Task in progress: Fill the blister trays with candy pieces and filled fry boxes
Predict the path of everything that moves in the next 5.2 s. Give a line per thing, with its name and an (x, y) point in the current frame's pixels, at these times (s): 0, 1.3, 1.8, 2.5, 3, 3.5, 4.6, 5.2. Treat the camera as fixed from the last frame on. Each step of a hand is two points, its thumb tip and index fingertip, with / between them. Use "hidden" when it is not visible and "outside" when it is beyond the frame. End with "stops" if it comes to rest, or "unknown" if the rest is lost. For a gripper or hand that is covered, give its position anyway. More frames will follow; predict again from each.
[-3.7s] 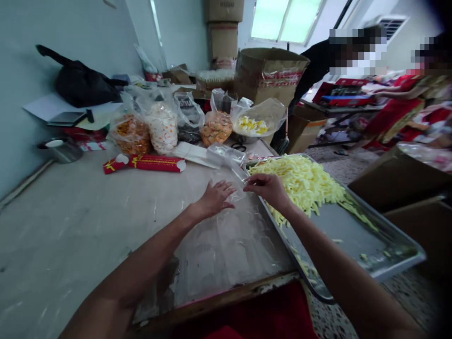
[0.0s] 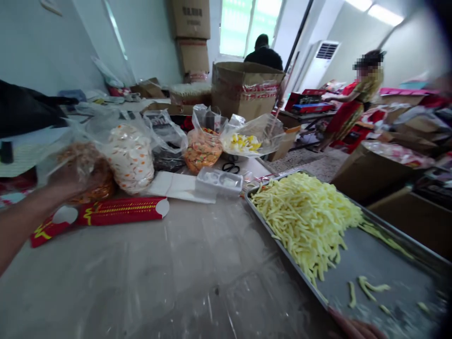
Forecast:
handful of orange burger candies: hidden (152, 308) outside (219, 314) (208, 282) (217, 292) (180, 294) (152, 324)

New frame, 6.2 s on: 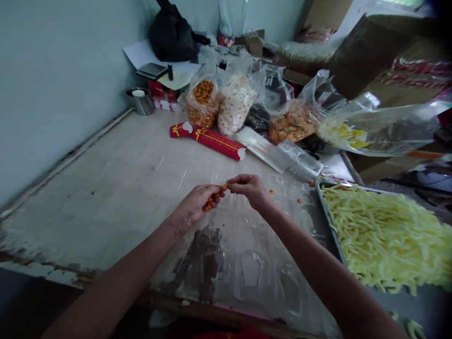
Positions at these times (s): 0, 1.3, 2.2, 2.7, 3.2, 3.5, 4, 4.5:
handful of orange burger candies: (213, 200) (197, 188) (175, 190) (178, 189) (163, 197) (158, 199) (143, 203) (154, 222)
orange burger candy: hidden (209, 182) (217, 179) hidden hidden hidden hidden (202, 184)
orange burger candy: hidden hidden hidden hidden (186, 171) (187, 173) (181, 175) (174, 177)
left hand: (222, 188)/(224, 192) (208, 183)/(205, 190) (185, 185)/(187, 187) (186, 185)/(191, 181) (176, 186)/(180, 187) (169, 193)/(174, 185) (153, 204)/(162, 198) (162, 223)/(169, 218)
right hand: (227, 187)/(227, 184) (213, 182)/(213, 181) (218, 178)/(221, 177) (186, 182)/(185, 177) (193, 173)/(191, 171) (193, 172)/(191, 175) (164, 185)/(157, 185) (166, 205)/(167, 199)

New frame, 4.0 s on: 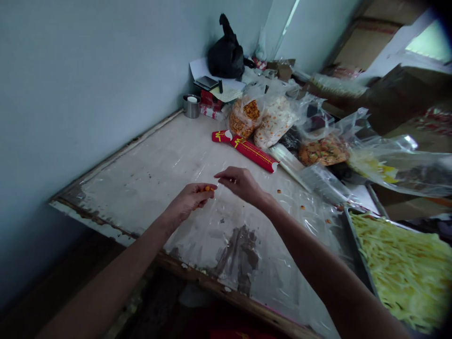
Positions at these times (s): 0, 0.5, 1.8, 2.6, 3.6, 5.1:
handful of orange burger candies: (206, 192) (215, 210) (194, 178) (167, 177) (160, 171) (139, 172)
left hand: (217, 195)/(218, 192) (225, 212)/(224, 210) (206, 169)/(205, 165) (173, 164)/(178, 163) (166, 154)/(165, 159) (143, 162)/(147, 156)
right hand: (222, 181)/(216, 180) (225, 198)/(225, 193) (211, 163)/(206, 161) (189, 155)/(188, 155) (167, 158)/(168, 157) (154, 149)/(156, 149)

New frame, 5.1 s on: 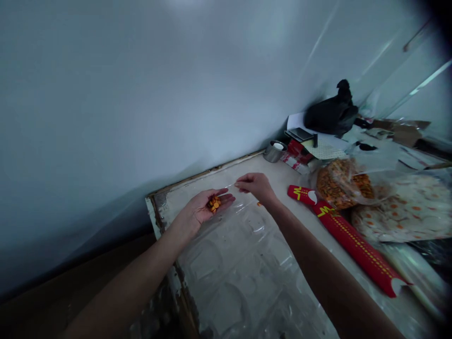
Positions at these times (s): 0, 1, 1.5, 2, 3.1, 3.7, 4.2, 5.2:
handful of orange burger candies: (214, 202) (182, 193) (185, 203) (149, 220) (150, 220) (163, 222) (166, 225) (184, 273)
orange burger candy: hidden hidden hidden (198, 201) (187, 186) stops
left hand: (221, 194)/(227, 190) (174, 176)/(187, 174) (180, 185)/(190, 184) (136, 210)/(141, 205) (144, 207)/(151, 200) (157, 208)/(163, 203) (161, 209)/(172, 202) (192, 262)/(191, 255)
right hand: (234, 184)/(235, 184) (223, 166)/(231, 168) (186, 211)/(180, 208) (193, 201)/(198, 198) (159, 223)/(160, 226) (196, 208)/(197, 210) (196, 207)/(202, 204) (238, 244)/(238, 238)

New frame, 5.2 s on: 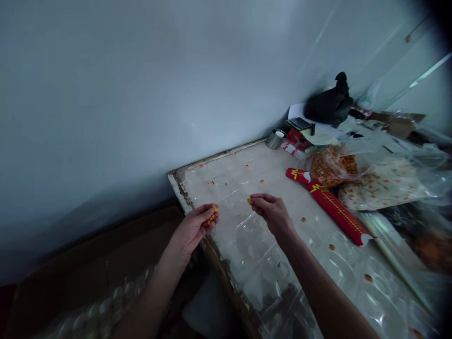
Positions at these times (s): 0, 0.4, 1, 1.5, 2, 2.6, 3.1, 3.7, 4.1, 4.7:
handful of orange burger candies: (210, 217) (204, 219) (215, 215) (228, 217) (233, 221) (260, 248) (270, 244) (305, 273) (316, 275) (350, 321)
orange burger candy: (250, 201) (229, 202) stops
orange burger candy: hidden hidden hidden hidden hidden (280, 259) hidden hidden hidden (298, 269)
left hand: (216, 210)/(214, 207) (209, 211)/(209, 207) (222, 207)/(219, 206) (231, 210)/(235, 206) (241, 217)/(239, 210) (267, 234)/(270, 230) (275, 252)/(277, 233) (315, 275)/(311, 260) (323, 275)/(319, 260) (357, 308)/(359, 294)
right hand: (249, 199)/(247, 198) (232, 202)/(227, 202) (226, 199)/(223, 198) (248, 225)/(249, 221) (248, 225)/(254, 221) (279, 258)/(281, 257) (275, 254)/(283, 253) (325, 298)/(324, 296) (314, 303)/(311, 301) outside

